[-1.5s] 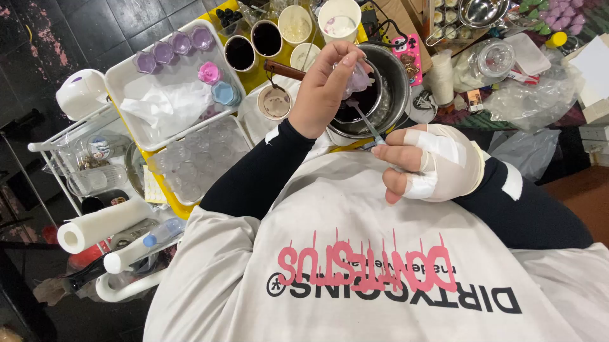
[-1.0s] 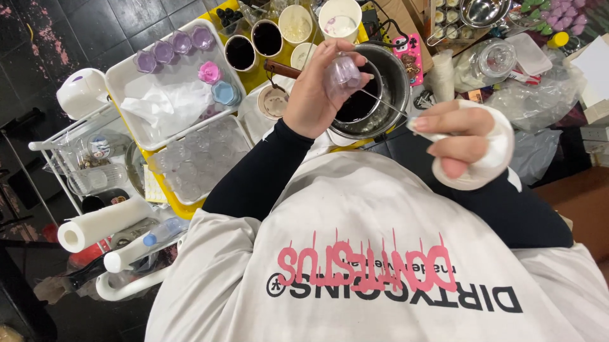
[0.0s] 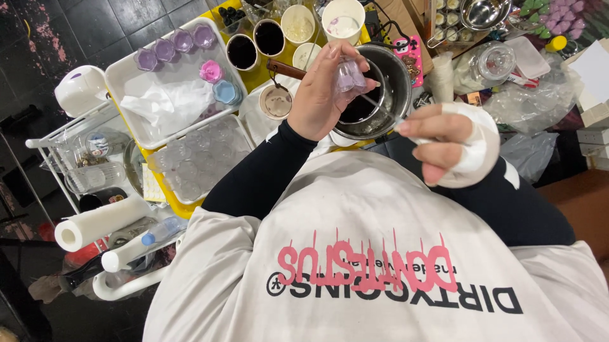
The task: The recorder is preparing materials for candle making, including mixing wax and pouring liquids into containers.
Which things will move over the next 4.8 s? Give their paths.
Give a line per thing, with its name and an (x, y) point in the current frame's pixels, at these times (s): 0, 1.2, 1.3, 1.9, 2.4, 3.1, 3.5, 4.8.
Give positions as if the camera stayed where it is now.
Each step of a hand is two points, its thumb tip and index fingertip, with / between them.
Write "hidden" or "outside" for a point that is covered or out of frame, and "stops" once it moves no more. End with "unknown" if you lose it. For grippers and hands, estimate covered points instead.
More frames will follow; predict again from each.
long metal spoon with white handle: (398, 122) (395, 133) (417, 128) (392, 123) (375, 142) (378, 121) (379, 121) (380, 115)
left hand: (332, 51)/(352, 57) (326, 45)/(347, 53) (317, 43)/(348, 46) (336, 59)/(357, 45) (332, 56)/(353, 48) (336, 56)/(356, 49) (330, 54)/(355, 46) (330, 60)/(355, 48)
right hand: (418, 181)/(419, 150) (412, 197)/(417, 164) (459, 181)/(442, 153) (393, 182)/(406, 153) (379, 202)/(395, 178) (376, 185)/(391, 159) (374, 179)/(392, 154) (385, 172)/(398, 145)

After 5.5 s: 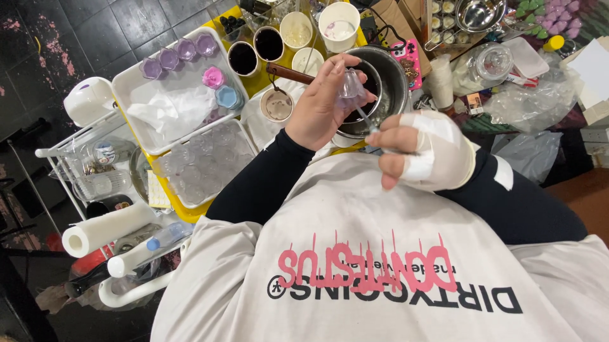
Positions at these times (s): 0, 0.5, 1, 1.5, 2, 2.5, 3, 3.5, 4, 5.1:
long metal spoon with white handle: (373, 129) (371, 144) (368, 138) (372, 143) (379, 140) (388, 136) (378, 118) (379, 116) (380, 125) (374, 136)
left hand: (336, 66)/(354, 62) (346, 70)/(364, 74) (353, 74)/(369, 77) (347, 69)/(365, 69) (351, 69)/(366, 66) (333, 58)/(351, 55) (326, 58)/(346, 57) (329, 63)/(346, 61) stops
right hand: (377, 182)/(387, 162) (372, 199)/(379, 180) (369, 191)/(371, 176) (375, 202)/(381, 177) (382, 194)/(398, 173) (392, 197)/(408, 168) (387, 176)/(392, 148) (386, 172)/(394, 144) (386, 188)/(398, 158) (383, 200)/(395, 168)

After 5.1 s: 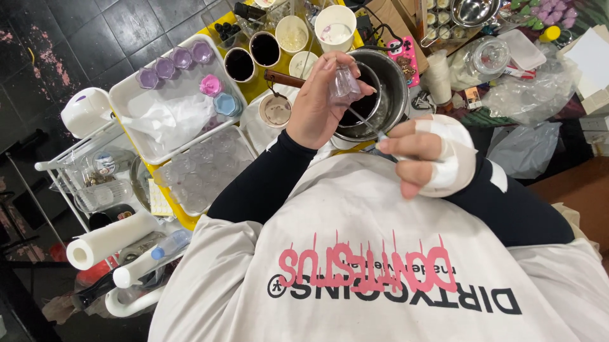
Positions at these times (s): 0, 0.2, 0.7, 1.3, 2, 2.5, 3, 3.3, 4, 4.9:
long metal spoon with white handle: (381, 136) (385, 125) (379, 126) (372, 135) (400, 122) (380, 137) (379, 140) (397, 136) (397, 135) (395, 126)
left hand: (330, 63)/(347, 63) (330, 65)/(347, 62) (332, 65)/(349, 61) (337, 63)/(351, 63) (328, 60)/(345, 50) (333, 64)/(347, 62) (338, 63)/(351, 61) (339, 63)/(353, 60) (334, 66)/(348, 62) (332, 60)/(352, 43)
right hand: (392, 200)/(403, 167) (395, 189)/(405, 157) (386, 185)/(399, 157) (376, 191)/(387, 169) (419, 189)/(424, 156) (389, 200)/(403, 169) (388, 200)/(402, 172) (405, 199)/(416, 166) (425, 194)/(424, 163) (398, 190)/(409, 158)

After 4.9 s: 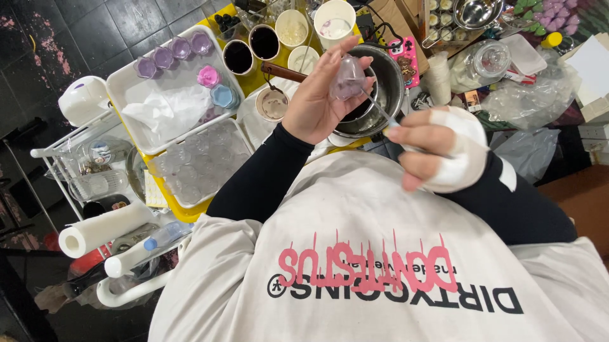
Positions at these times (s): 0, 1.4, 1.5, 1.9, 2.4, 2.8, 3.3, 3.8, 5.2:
small clear plastic mold with purple tint: (348, 78) (346, 85) (349, 87) (346, 89) (344, 86) (351, 88) (354, 90) (357, 89) (346, 72)
long metal spoon with white handle: (392, 123) (375, 130) (383, 119) (388, 117) (379, 128) (374, 130) (373, 138) (383, 136) (395, 125)
left hand: (332, 56)/(353, 40) (334, 66)/(347, 60) (337, 67)/(348, 62) (334, 69)/(347, 65) (329, 68)/(341, 63) (339, 68)/(350, 62) (344, 70)/(354, 66) (346, 67)/(355, 63) (338, 54)/(342, 51)
right hand: (393, 188)/(405, 157) (379, 191)/(394, 160) (383, 178)/(397, 150) (400, 179)/(403, 147) (387, 191)/(394, 158) (373, 190)/(383, 168) (377, 199)/(382, 175) (391, 198)/(403, 171) (403, 180)/(412, 152)

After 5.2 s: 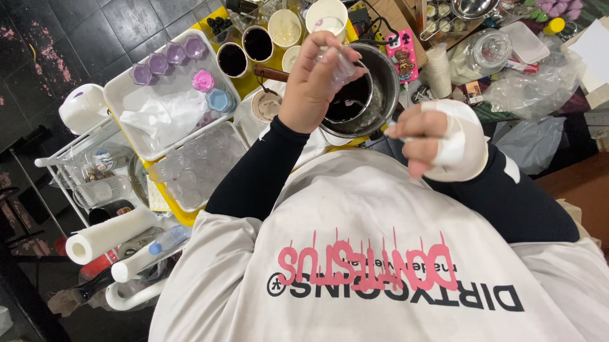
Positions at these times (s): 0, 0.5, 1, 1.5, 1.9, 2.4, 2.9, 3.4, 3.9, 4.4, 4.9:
small clear plastic mold with purple tint: (341, 70) (311, 102) (305, 104) (298, 101) (300, 102) (299, 98) (311, 88) (340, 84) (342, 83) (341, 82) (347, 81)
long metal spoon with white handle: (390, 123) (385, 98) (389, 99) (405, 95) (408, 97) (425, 89) (451, 72) (385, 119) (380, 121) (368, 127) (371, 129)
left hand: (331, 53)/(336, 49) (287, 85)/(303, 84) (283, 85)/(300, 84) (272, 82)/(290, 81) (276, 81)/(293, 81) (275, 78)/(292, 77) (290, 68)/(305, 65) (312, 57)/(339, 63) (313, 58)/(338, 65) (310, 50)/(338, 63) (321, 50)/(344, 61)
right hand: (400, 179)/(408, 150) (380, 106)/(387, 104) (390, 108)/(394, 109) (452, 82)/(429, 104) (458, 80)/(435, 105) (479, 59)/(462, 79) (537, 63)/(500, 76) (395, 177)/(403, 150) (382, 181)/(396, 156) (374, 189)/(383, 162) (374, 189)/(388, 166)

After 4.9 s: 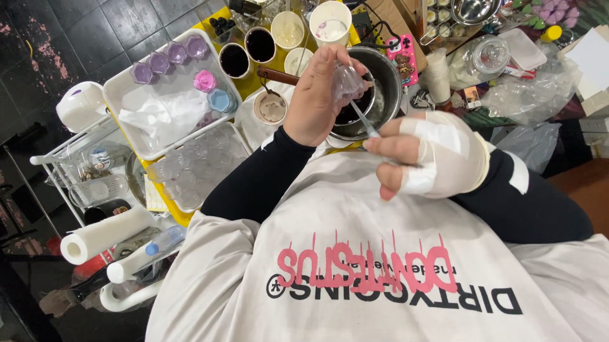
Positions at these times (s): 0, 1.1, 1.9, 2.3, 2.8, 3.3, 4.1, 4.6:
small clear plastic mold with purple tint: (347, 83) (326, 81) (318, 83) (332, 84) (329, 84) (329, 83) (339, 85) (343, 87)
long metal spoon with white handle: (371, 131) (415, 100) (431, 88) (372, 119) (369, 129) (381, 136) (361, 125) (368, 140)
left hand: (322, 52)/(345, 63) (300, 52)/(324, 59) (297, 60)/(313, 57) (308, 60)/(328, 64) (302, 59)/(323, 64) (304, 57)/(326, 62) (325, 62)/(339, 61) (332, 62)/(343, 62)
right hand: (375, 191)/(388, 169) (474, 85)/(448, 107) (514, 77)/(477, 92) (383, 167)/(389, 147) (378, 182)/(391, 161) (400, 190)/(403, 164) (365, 177)/(373, 159) (372, 193)/(383, 175)

